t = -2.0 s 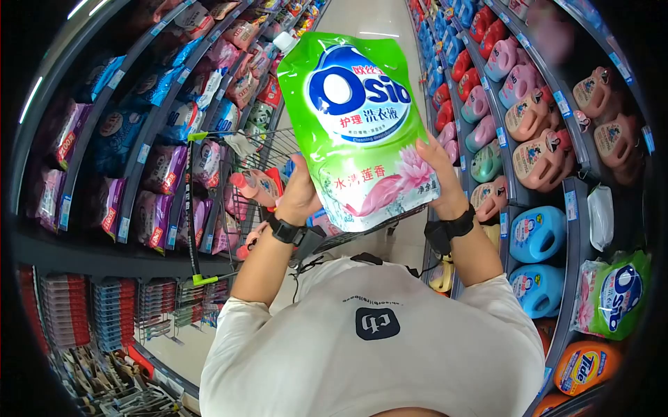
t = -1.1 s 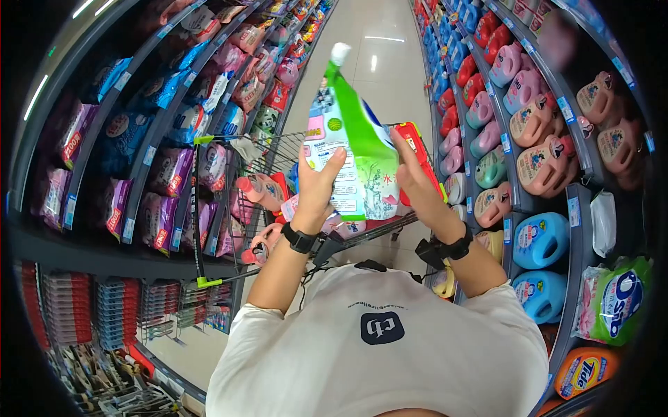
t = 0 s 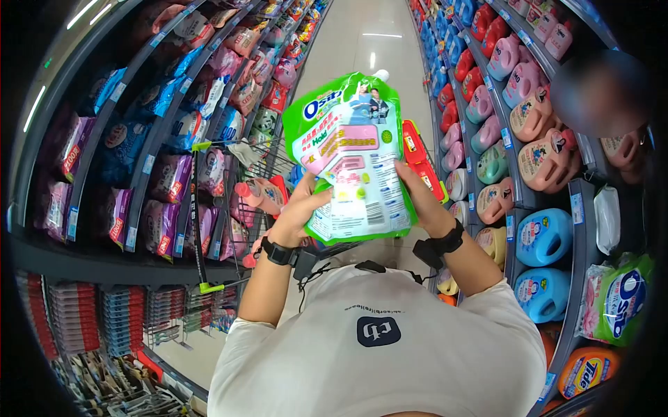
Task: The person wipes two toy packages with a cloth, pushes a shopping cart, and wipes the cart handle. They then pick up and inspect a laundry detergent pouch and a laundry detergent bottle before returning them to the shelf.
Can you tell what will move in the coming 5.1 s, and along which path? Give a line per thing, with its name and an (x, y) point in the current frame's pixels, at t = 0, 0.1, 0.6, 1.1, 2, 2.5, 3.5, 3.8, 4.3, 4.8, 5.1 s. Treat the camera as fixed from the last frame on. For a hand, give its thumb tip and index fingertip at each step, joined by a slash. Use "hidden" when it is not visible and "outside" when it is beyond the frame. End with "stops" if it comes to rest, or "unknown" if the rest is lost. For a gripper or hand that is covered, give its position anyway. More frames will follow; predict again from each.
green Osib detergent pouch: (350, 158) (350, 159) (355, 163) (362, 154) (382, 151) (379, 154) (370, 163) (380, 158) (386, 184) (380, 186) (379, 185)
left hand: (336, 193)/(332, 165) (330, 191)/(331, 162) (325, 190)/(329, 157) (346, 194)/(324, 149) (341, 158)/(337, 137) (331, 150)/(334, 135) (327, 154)/(332, 143) (343, 179)/(354, 161) (340, 162)/(359, 159) (334, 165)/(357, 161) (333, 164)/(356, 161)
right hand: (397, 160)/(373, 158) (400, 158)/(382, 154) (411, 162)/(395, 160) (421, 165)/(410, 156) (443, 161)/(424, 155) (446, 158)/(420, 155) (437, 156)/(412, 160) (443, 155)/(417, 158) (430, 151)/(406, 156) (419, 154)/(397, 161) unknown

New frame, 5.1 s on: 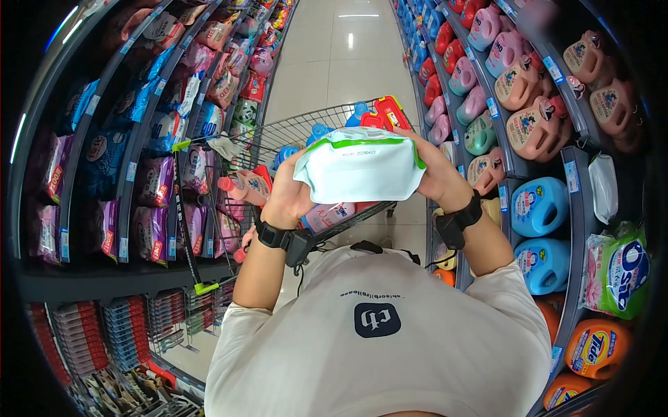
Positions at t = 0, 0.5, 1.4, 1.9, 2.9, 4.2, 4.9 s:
green Osib detergent pouch: (360, 165) (340, 129) (372, 140) (370, 131) (540, 172) (619, 186) (618, 184)
left hand: (309, 148)/(333, 142) (331, 147)/(320, 106) (308, 137)/(306, 122) (327, 156)/(329, 131) (518, 170)/(514, 138) (618, 160)/(619, 156) (619, 159)/(621, 153)

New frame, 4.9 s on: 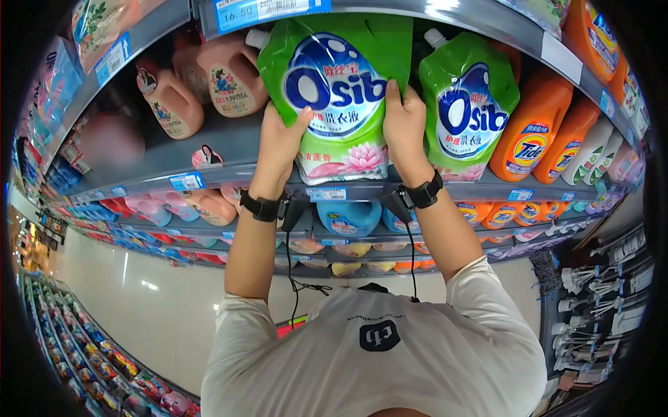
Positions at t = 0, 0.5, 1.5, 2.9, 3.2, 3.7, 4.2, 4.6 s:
wire shopping cart with green handle ends: (290, 325) (290, 325) (290, 325) (290, 325) (290, 325) (290, 325) (290, 325) outside
left hand: (309, 108)/(298, 93) (327, 172)/(295, 140) (291, 94)/(256, 71) (282, 221)/(283, 216) (266, 273)/(268, 269) (333, 329)/(337, 327) (364, 410)/(364, 409) outside
right hand: (391, 83)/(385, 86) (363, 167)/(406, 117) (370, 115)/(369, 91) (397, 215)/(390, 214) (378, 249)/(371, 250) (382, 300)/(377, 304) (360, 364)/(354, 365) (348, 392)/(344, 388)

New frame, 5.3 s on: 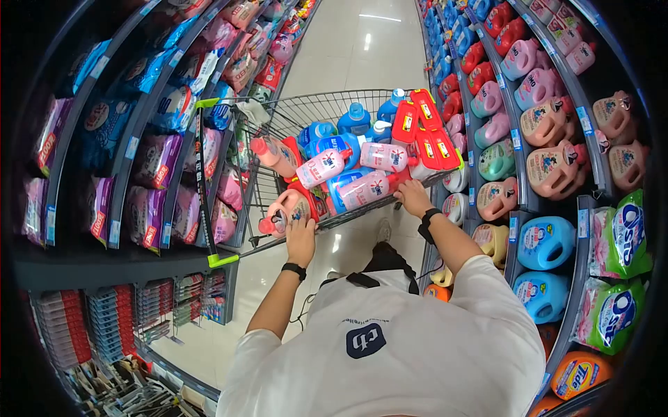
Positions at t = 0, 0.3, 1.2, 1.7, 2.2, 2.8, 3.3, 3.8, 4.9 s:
wire shopping cart with green handle ends: (329, 167) (355, 122) (375, 97) (366, 99) stops
peach detergent bottle with pink cap: (287, 213) (287, 213) (287, 213) (345, 118) (346, 136) (347, 135) (349, 116) (357, 75) (373, 46)
left hand: (317, 227)/(312, 226) (337, 188)/(331, 188) (373, 144)/(369, 142) (338, 132)/(330, 123) (347, 132)/(336, 128) (350, 120)/(340, 120) (334, 110)/(328, 114) (300, 77)/(304, 81) (361, 49)/(351, 50)
right hand: (396, 194)/(402, 192) (409, 157)/(414, 156) (429, 125)/(433, 124) (378, 116)/(376, 116) (351, 143)/(348, 135) (351, 139)/(347, 142) (353, 105)/(341, 116) (380, 69)/(367, 65) (398, 34)/(388, 44)

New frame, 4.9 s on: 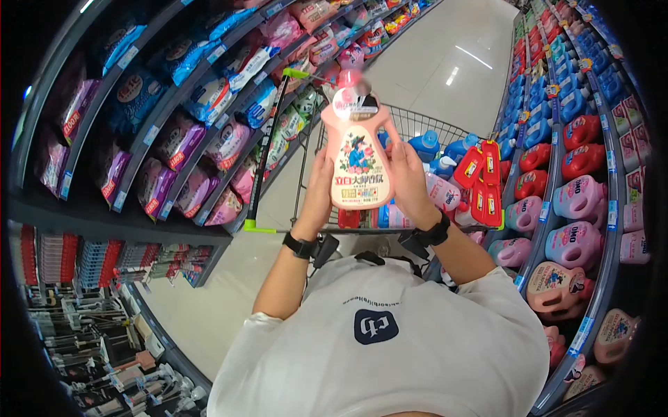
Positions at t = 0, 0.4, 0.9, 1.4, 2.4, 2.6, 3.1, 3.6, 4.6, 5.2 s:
peach detergent bottle with pink cap: (357, 151) (357, 147) (349, 143) (379, 133) (358, 158) (358, 158) (358, 155) (361, 156) (362, 172) (356, 147)
left hand: (329, 158)/(335, 144) (326, 157)/(333, 144) (347, 164)/(331, 140) (344, 159)/(340, 131) (323, 149)/(332, 162) (323, 148)/(334, 160) (321, 144)/(331, 157) (323, 143)/(331, 144) (316, 143)/(346, 160) (322, 151)/(335, 133)
right hand: (399, 143)/(384, 149) (397, 145)/(383, 150) (389, 143)/(392, 130) (422, 141)/(366, 130) (385, 168)/(370, 156) (386, 168)/(370, 155) (386, 165)/(370, 152) (391, 161)/(370, 152) (402, 144)/(367, 170) (385, 159)/(380, 134)

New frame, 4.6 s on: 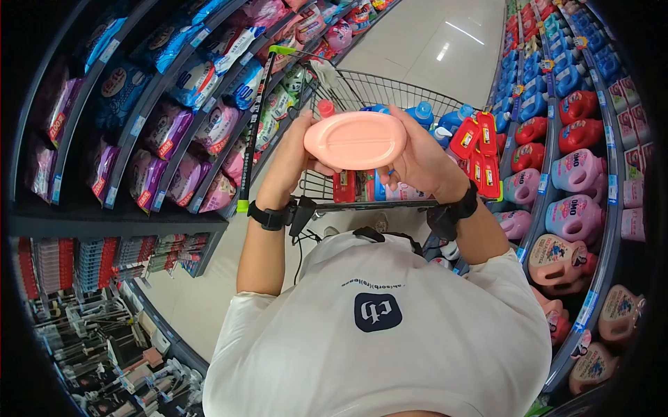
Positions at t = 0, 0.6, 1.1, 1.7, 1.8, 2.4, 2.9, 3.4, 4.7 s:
peach detergent bottle with pink cap: (356, 141) (348, 114) (374, 129) (371, 124) (374, 122) (373, 125) (365, 109) (361, 110) (366, 179)
left hand: (306, 112)/(338, 128) (312, 117)/(325, 101) (380, 171)/(370, 104) (376, 153)/(353, 92) (380, 152)/(356, 91) (377, 160)/(355, 91) (346, 130)/(341, 110) (352, 148)/(328, 109) (317, 168)/(334, 138)
right hand: (397, 108)/(361, 137) (379, 124)/(373, 100) (408, 94)/(366, 98) (422, 100)/(371, 94) (423, 100)/(372, 92) (422, 97)/(369, 91) (392, 108)/(382, 85) (395, 107)/(391, 100) (379, 176)/(391, 160)

